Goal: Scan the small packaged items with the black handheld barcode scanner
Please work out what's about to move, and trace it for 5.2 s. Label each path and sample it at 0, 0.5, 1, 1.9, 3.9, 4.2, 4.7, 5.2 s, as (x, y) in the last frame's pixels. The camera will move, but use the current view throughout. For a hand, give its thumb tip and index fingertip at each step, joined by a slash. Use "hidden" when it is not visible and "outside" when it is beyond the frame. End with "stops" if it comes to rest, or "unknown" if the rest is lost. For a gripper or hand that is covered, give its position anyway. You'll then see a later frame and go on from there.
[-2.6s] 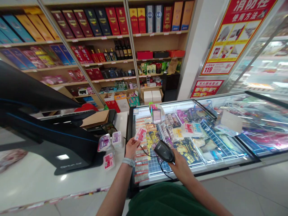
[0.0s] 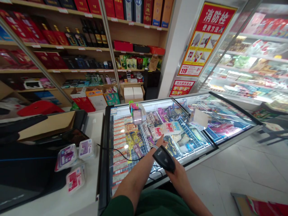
black handheld barcode scanner: (164, 159) (162, 159) (153, 158) (143, 158) (150, 153) (153, 153) (153, 152) (154, 151)
small plastic box with pink-red label: (75, 179) (75, 179) (75, 179) (75, 179) (101, 188) (117, 205) (134, 184) (124, 174)
right hand: (168, 168)/(166, 160) (166, 168)/(164, 158) (158, 167)/(156, 159) (150, 167)/(146, 157) (156, 161)/(152, 152) (159, 161)/(154, 151) stops

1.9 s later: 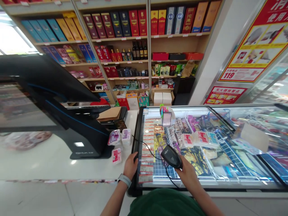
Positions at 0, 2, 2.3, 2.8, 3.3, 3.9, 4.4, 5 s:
black handheld barcode scanner: (171, 157) (179, 154) (182, 155) (182, 153) (184, 153) (186, 149) (185, 141) (179, 148)
small plastic box with pink-red label: (117, 156) (135, 167) (147, 182) (161, 173) (153, 162) (155, 153) (152, 141) (152, 131)
left hand: (136, 158)/(138, 152) (133, 170)/(132, 168) (148, 185)/(147, 179) (162, 169)/(162, 166) (151, 157)/(157, 152) (150, 151)/(155, 149) (149, 145)/(150, 145) (152, 136)/(149, 135)
right hand: (178, 167)/(174, 157) (185, 164)/(181, 154) (188, 165)/(183, 154) (188, 163)/(183, 154) (188, 163)/(185, 153) (190, 159)/(187, 149) (191, 151)/(189, 145) (184, 157)/(181, 150)

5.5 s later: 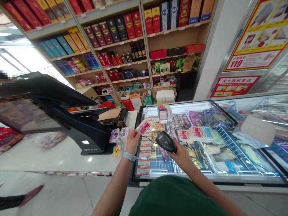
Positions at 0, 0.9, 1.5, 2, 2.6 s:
small plastic box with pink-red label: (144, 127) (146, 126) (147, 126) (147, 126) (151, 128)
left hand: (142, 132)/(141, 129) (142, 132)/(141, 130) (143, 132)/(141, 131) (143, 132)/(141, 130) (149, 133)/(146, 133)

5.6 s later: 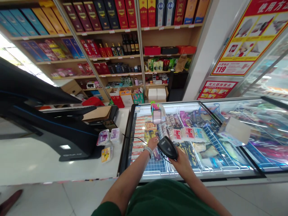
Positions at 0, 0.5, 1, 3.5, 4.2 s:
black handheld barcode scanner: (167, 148) (165, 149) (163, 149) stops
small plastic box with yellow label: (106, 155) (106, 155) (106, 155) hidden (135, 141)
right hand: (171, 158)/(169, 148) (168, 157)/(166, 149) (167, 157)/(165, 149) (166, 159)/(162, 150) (167, 158)/(165, 150)

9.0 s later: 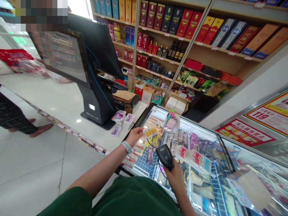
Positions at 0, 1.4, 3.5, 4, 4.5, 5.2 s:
black handheld barcode scanner: (165, 156) (165, 155) hidden hidden (172, 165) (167, 160)
small plastic box with yellow label: (151, 131) (151, 131) hidden (186, 152) stops

